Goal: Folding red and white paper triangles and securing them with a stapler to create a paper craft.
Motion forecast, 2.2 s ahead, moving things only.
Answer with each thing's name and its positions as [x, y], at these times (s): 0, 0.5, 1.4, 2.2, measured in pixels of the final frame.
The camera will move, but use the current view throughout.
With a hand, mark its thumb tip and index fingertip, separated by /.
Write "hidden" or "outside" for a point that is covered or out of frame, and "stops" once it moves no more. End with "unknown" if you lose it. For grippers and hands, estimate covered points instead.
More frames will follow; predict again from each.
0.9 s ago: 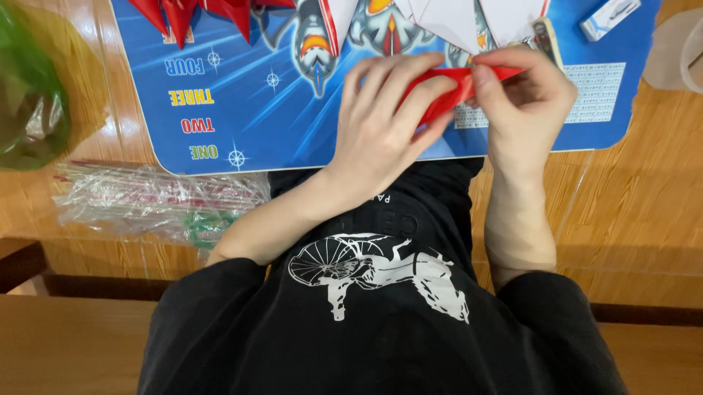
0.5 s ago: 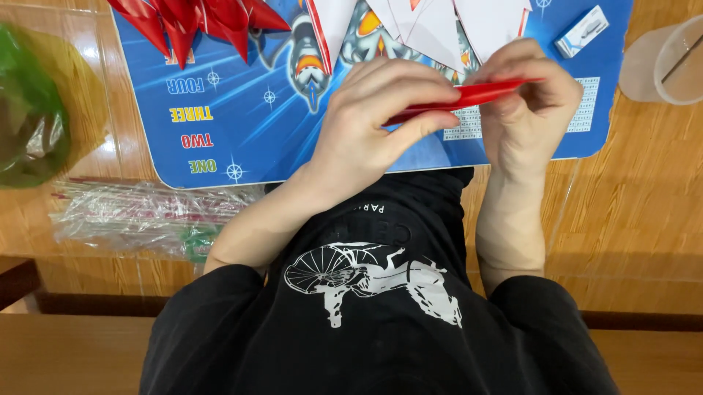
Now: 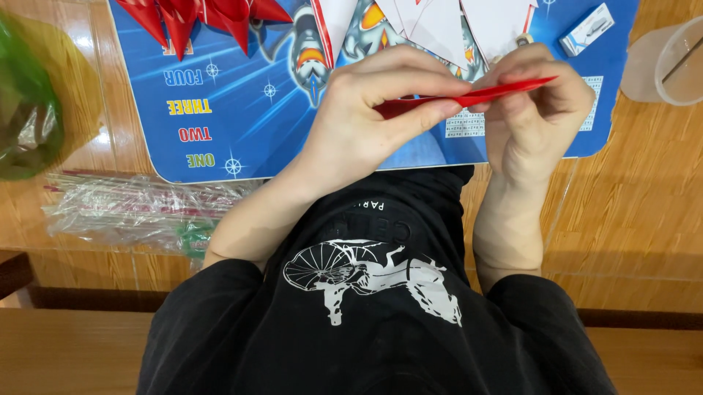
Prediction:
folded red paper triangle: [470, 98] [476, 96] [492, 89] [495, 102]
left hand: [449, 109]/[462, 85] [451, 108]/[465, 85] [449, 111]/[468, 83] [453, 119]/[474, 99]
right hand: [514, 100]/[511, 80] [519, 93]/[519, 86] [541, 91]/[537, 73] [559, 89]/[542, 89]

